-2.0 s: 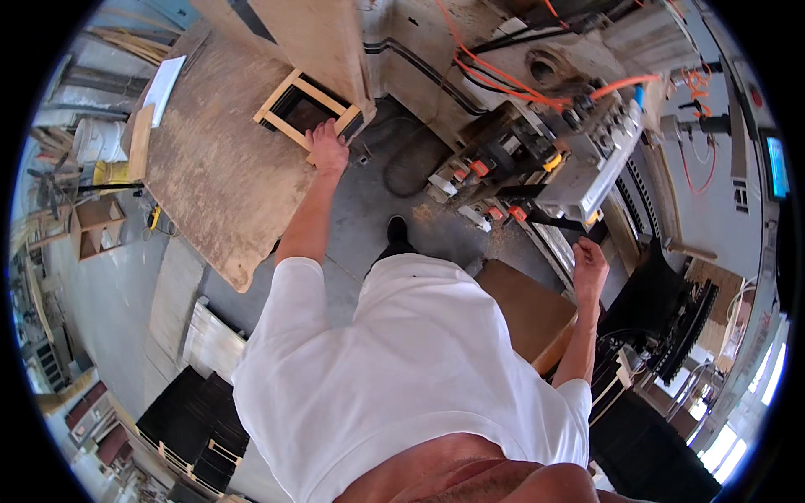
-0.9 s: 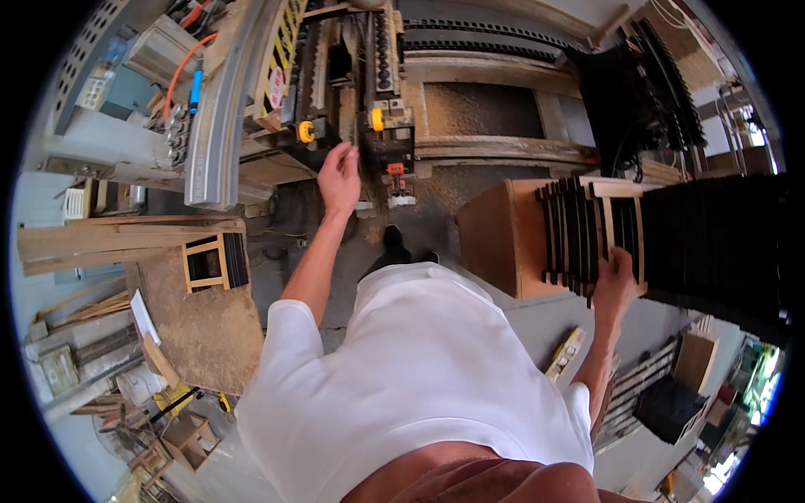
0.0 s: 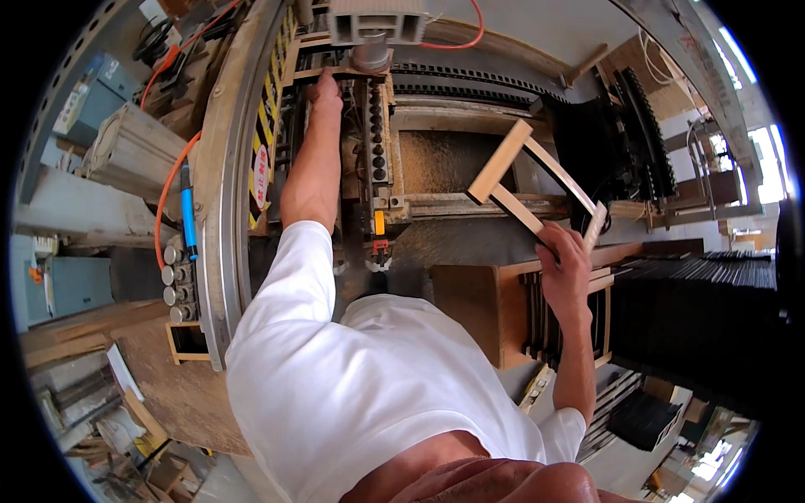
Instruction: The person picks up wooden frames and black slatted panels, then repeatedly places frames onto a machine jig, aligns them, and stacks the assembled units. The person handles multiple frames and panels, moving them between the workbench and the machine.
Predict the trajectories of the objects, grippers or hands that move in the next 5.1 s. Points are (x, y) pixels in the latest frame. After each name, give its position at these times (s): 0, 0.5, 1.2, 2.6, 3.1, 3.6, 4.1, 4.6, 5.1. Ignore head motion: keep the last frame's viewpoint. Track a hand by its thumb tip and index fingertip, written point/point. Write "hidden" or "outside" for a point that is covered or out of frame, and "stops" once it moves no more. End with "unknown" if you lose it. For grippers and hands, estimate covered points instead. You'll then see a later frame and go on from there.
light wooden frame: (327, 58) (317, 135) (338, 244) (328, 283) (324, 305) (309, 327) (231, 369) (194, 341) (188, 344)
light wooden frame: (538, 191) (351, 122) (328, 103) (318, 54) (317, 55) (318, 61) (305, 69) hidden hidden
left hand: (327, 67)/(322, 81) (346, 157)/(345, 147) (338, 274)/(332, 258) (326, 305)/(327, 297) (329, 318)/(328, 312) (320, 333)/(317, 327) (239, 378)/(237, 371) (197, 350)/(199, 352) (225, 334)/(210, 329)
right hand: (544, 249)/(545, 235) (377, 149)/(370, 139) (346, 123)/(339, 114) (330, 59)/(327, 62) (326, 64)/(323, 68) (334, 61)/(324, 59) (323, 67)/(317, 61) (345, 203)/(344, 196) (404, 243)/(403, 233)

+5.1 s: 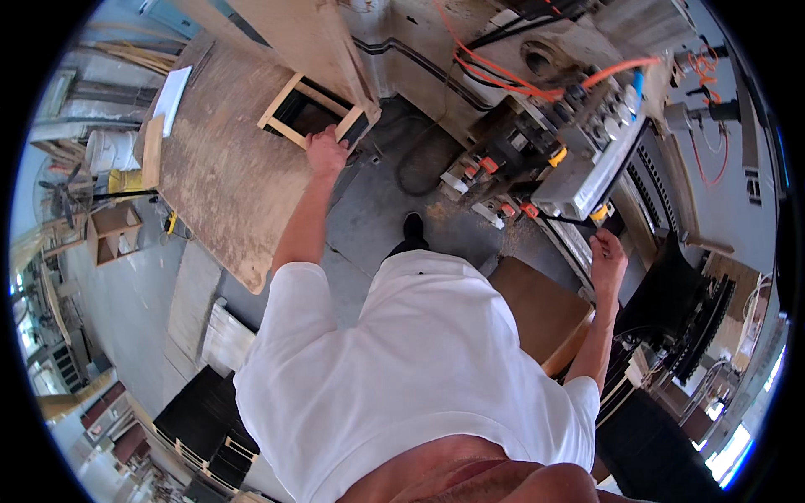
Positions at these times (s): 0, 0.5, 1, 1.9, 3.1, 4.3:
light wooden frame: hidden hidden hidden (630, 70) (602, 121) (485, 218)
light wooden frame: hidden (618, 398) (617, 402) (659, 361) (647, 141) (649, 78)
left hand: (346, 143)/(334, 126) (381, 156)/(368, 142) (536, 206)/(534, 194) (639, 88)/(616, 75) (597, 133)/(597, 128) (466, 230)/(465, 222)
right hand: (596, 239)/(600, 232) (630, 345)/(638, 343) (598, 393)/(609, 390) (632, 378)/(642, 374) (623, 154)/(625, 140) (631, 84)/(630, 76)

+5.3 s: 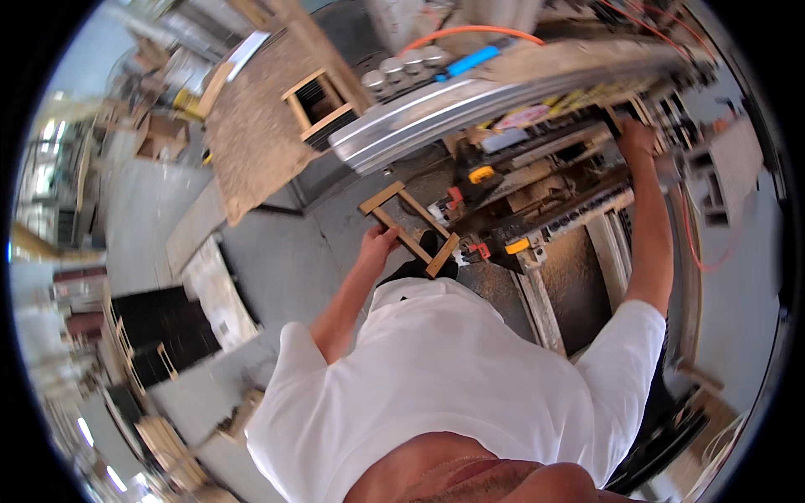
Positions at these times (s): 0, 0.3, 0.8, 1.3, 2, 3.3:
light wooden frame: (410, 229) (387, 222) (303, 162) (305, 98) (304, 96) (316, 107)
left hand: (396, 227)/(398, 224) (379, 224)/(381, 219) (302, 168)/(306, 165) (302, 109)/(302, 112) (340, 126)/(338, 109) (604, 163)/(599, 161)
right hand: (628, 137)/(629, 132) (630, 136)/(631, 132) (637, 141)/(640, 133) (549, 206)/(556, 201) (513, 313)/(523, 310) (493, 477)/(504, 481)

